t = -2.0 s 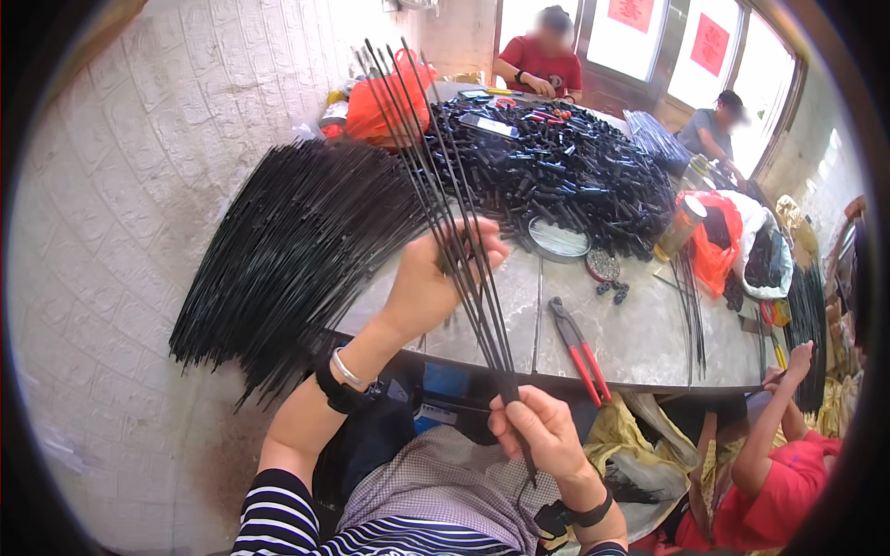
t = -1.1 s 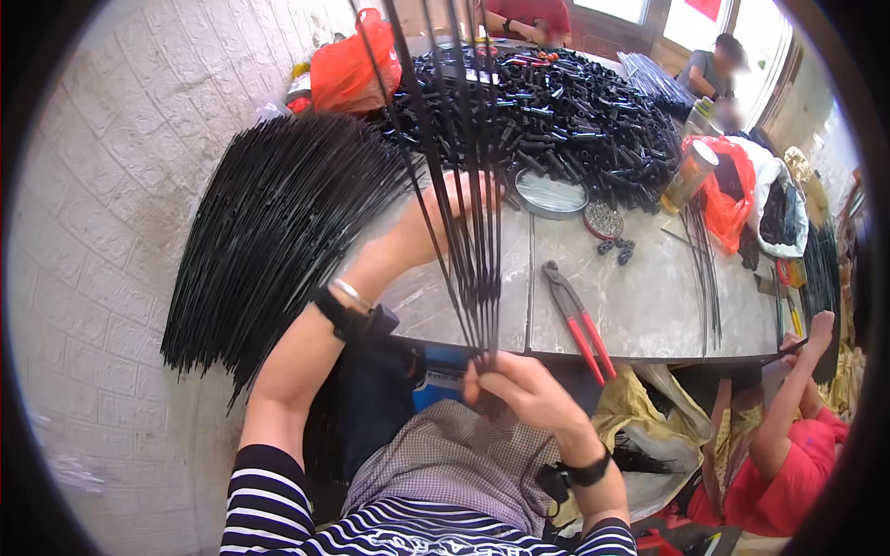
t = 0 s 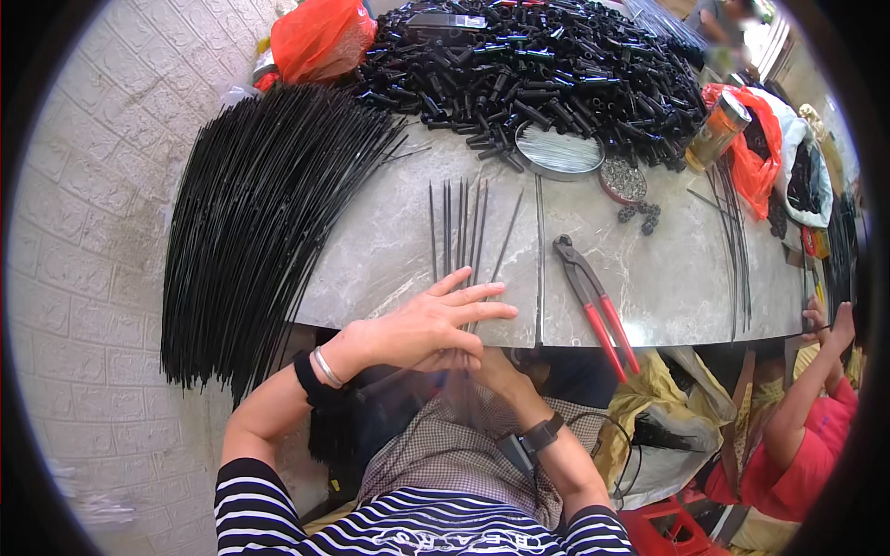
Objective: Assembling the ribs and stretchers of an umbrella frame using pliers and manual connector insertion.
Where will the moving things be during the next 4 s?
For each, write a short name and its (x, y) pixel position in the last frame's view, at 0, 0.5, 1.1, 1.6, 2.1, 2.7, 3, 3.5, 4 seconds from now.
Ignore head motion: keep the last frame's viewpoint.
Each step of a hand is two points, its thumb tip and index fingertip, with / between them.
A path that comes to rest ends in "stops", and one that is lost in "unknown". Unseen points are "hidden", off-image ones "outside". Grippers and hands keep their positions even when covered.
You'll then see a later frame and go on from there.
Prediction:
bunch of black umbrella ribs with stretchers: (456, 334) (465, 317) (465, 326) (464, 329) (460, 327) (458, 335) (457, 335) (458, 333) hidden
thin silver wire: hidden hidden hidden hidden hidden hidden (531, 151) (494, 194) (487, 195)
left hand: (471, 363)/(470, 354) (469, 366)/(490, 359) (475, 363)/(502, 357) (470, 361)/(500, 354) (454, 357)/(504, 356) stops
right hand: (444, 362)/(444, 325) (523, 291)/(523, 281) (446, 258)/(478, 234) (459, 259)/(468, 238) (485, 261)/(474, 238) (556, 161)/(556, 159) (540, 155)/(539, 148) (516, 193)/(509, 193) (513, 193)/(506, 195)

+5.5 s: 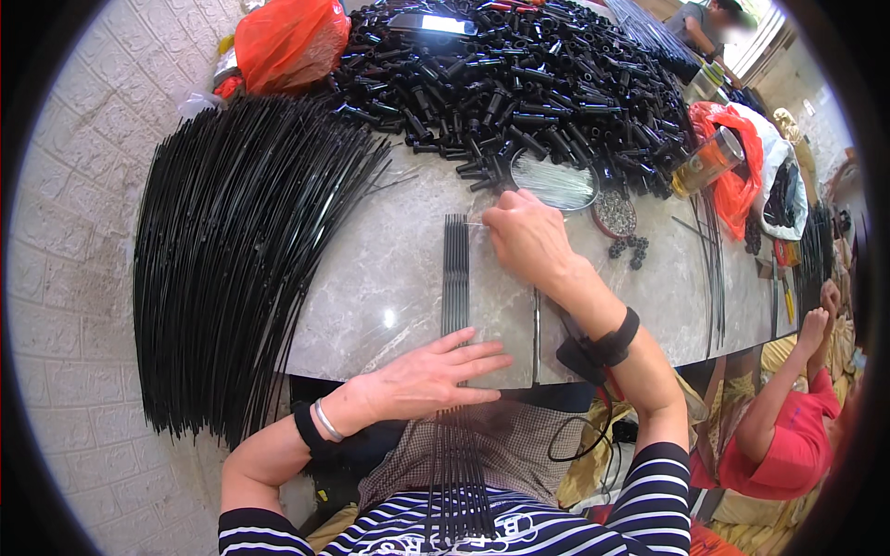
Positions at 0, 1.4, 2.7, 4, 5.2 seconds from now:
thin silver wire: (477, 224) (471, 221) (468, 221) (454, 222) (467, 221)
left hand: (455, 397)/(495, 392) (454, 393)/(494, 397) (454, 397)/(487, 395) (442, 395)/(477, 396) (451, 397)/(480, 398)
right hand: (499, 227)/(497, 227) (495, 219)/(486, 217) (496, 224)/(477, 216) (479, 229)/(476, 226) (491, 224)/(487, 222)

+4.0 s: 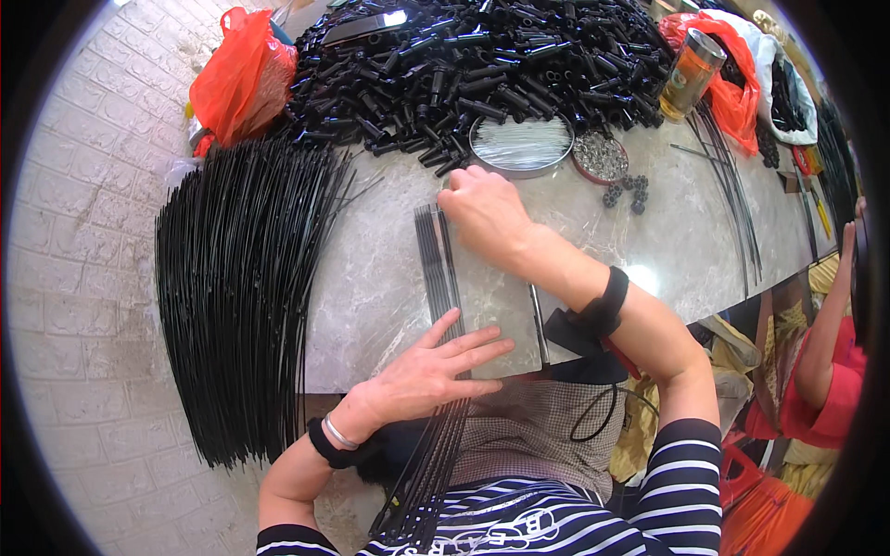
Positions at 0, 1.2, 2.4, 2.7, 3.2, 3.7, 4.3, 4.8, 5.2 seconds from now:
thin silver wire: hidden hidden hidden hidden hidden (500, 137) (459, 197) (456, 199) (451, 201)
right hand: (460, 213)/(456, 210) (470, 204)/(467, 202) (461, 206)/(452, 202) (459, 208)/(447, 203) (529, 146)/(529, 148) (512, 142)/(510, 138) (487, 196)/(487, 198) (488, 196)/(486, 197) (483, 197)/(479, 197)

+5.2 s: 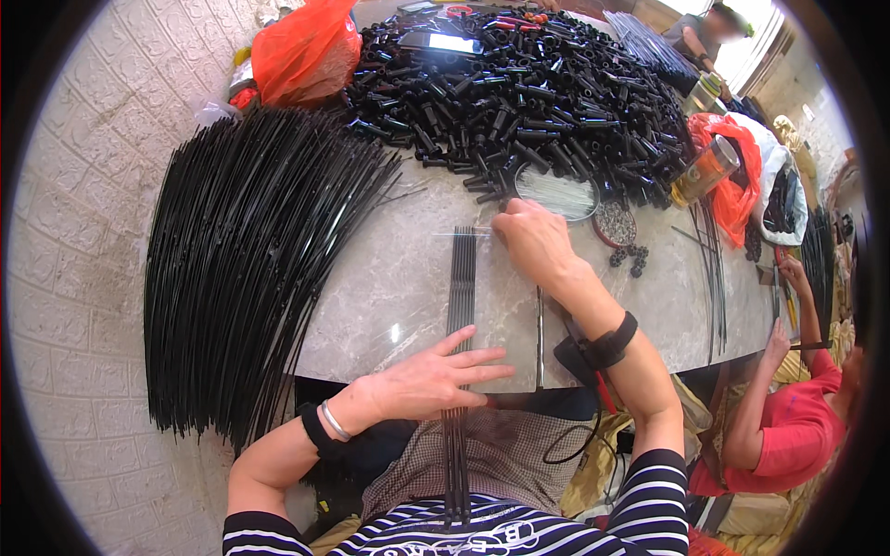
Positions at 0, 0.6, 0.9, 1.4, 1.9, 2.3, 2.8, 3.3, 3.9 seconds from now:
thin silver wire: (483, 228) (475, 228) (470, 228) (468, 226) (469, 227) (476, 227) (469, 228) (462, 229) (462, 229)
left hand: (454, 403)/(478, 406) (455, 403)/(479, 404) (450, 406)/(477, 403) (451, 405)/(475, 402) (451, 405)/(477, 403) (454, 406)/(475, 403) (453, 405)/(472, 402) (453, 404)/(472, 401) (457, 397)/(505, 398)
right hand: (509, 232)/(504, 231) (505, 232)/(500, 229) (496, 232)/(493, 227) (495, 230)/(491, 223) (493, 233)/(489, 223) (507, 232)/(504, 228) (500, 234)/(496, 227) (503, 246)/(489, 228) (507, 253)/(489, 223)

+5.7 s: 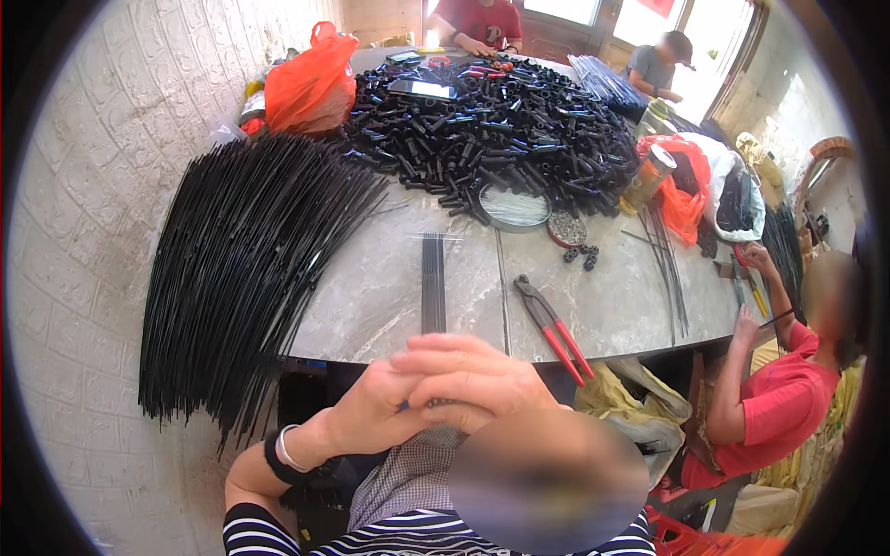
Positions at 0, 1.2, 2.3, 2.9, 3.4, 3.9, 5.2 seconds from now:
thin silver wire: hidden hidden (515, 383) (485, 385) (466, 385) (412, 398) (450, 406)
left hand: (447, 414)/(455, 395) (448, 393)/(469, 384) unknown
right hand: (433, 415)/(417, 389) (517, 248)/(514, 241) (527, 395)/(503, 372) (519, 387)/(497, 376) (490, 388)/(482, 374) (460, 409)/(427, 391) (529, 321)/(532, 298)

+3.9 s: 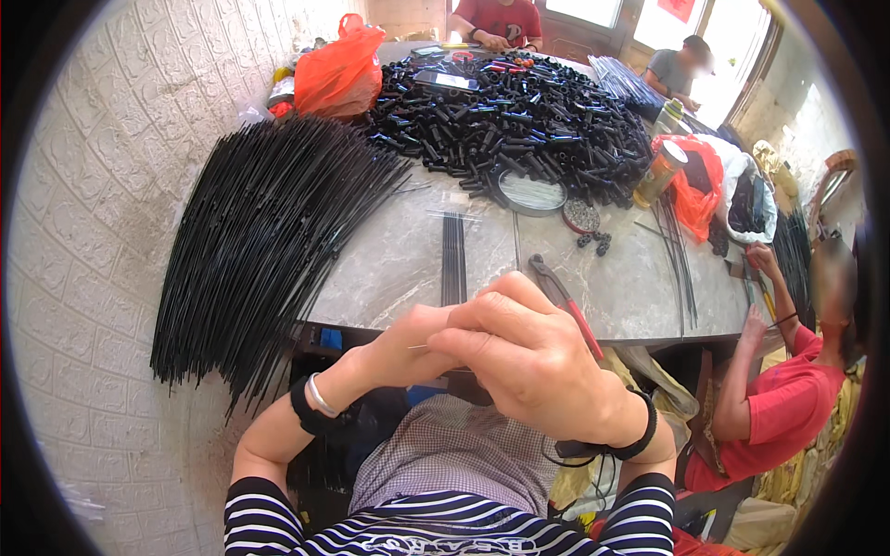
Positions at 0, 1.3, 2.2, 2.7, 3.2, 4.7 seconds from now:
bunch of black umbrella ribs with stretchers: (455, 317) (451, 328) (468, 353) (543, 388) (574, 424) (478, 337)
thin silver wire: (453, 217) (453, 217) (441, 257) (453, 298) (478, 375) (468, 430)
thin silver wire: (453, 213) (453, 213) (439, 253) (450, 292) (475, 369) hidden
thin silver wire: (428, 346) (461, 381) (541, 469) (718, 493) (718, 509) hidden
left hand: (476, 351)/(485, 329) (460, 360)/(460, 347) (484, 385)/(487, 367) (482, 387)/(486, 358) (455, 348)/(515, 352) (501, 321)/(481, 271)
right hand: (474, 363)/(443, 337) (543, 299)/(547, 278) (487, 344)/(479, 284) (496, 381)/(486, 338) (558, 462)/(548, 434) (462, 389)/(455, 390)

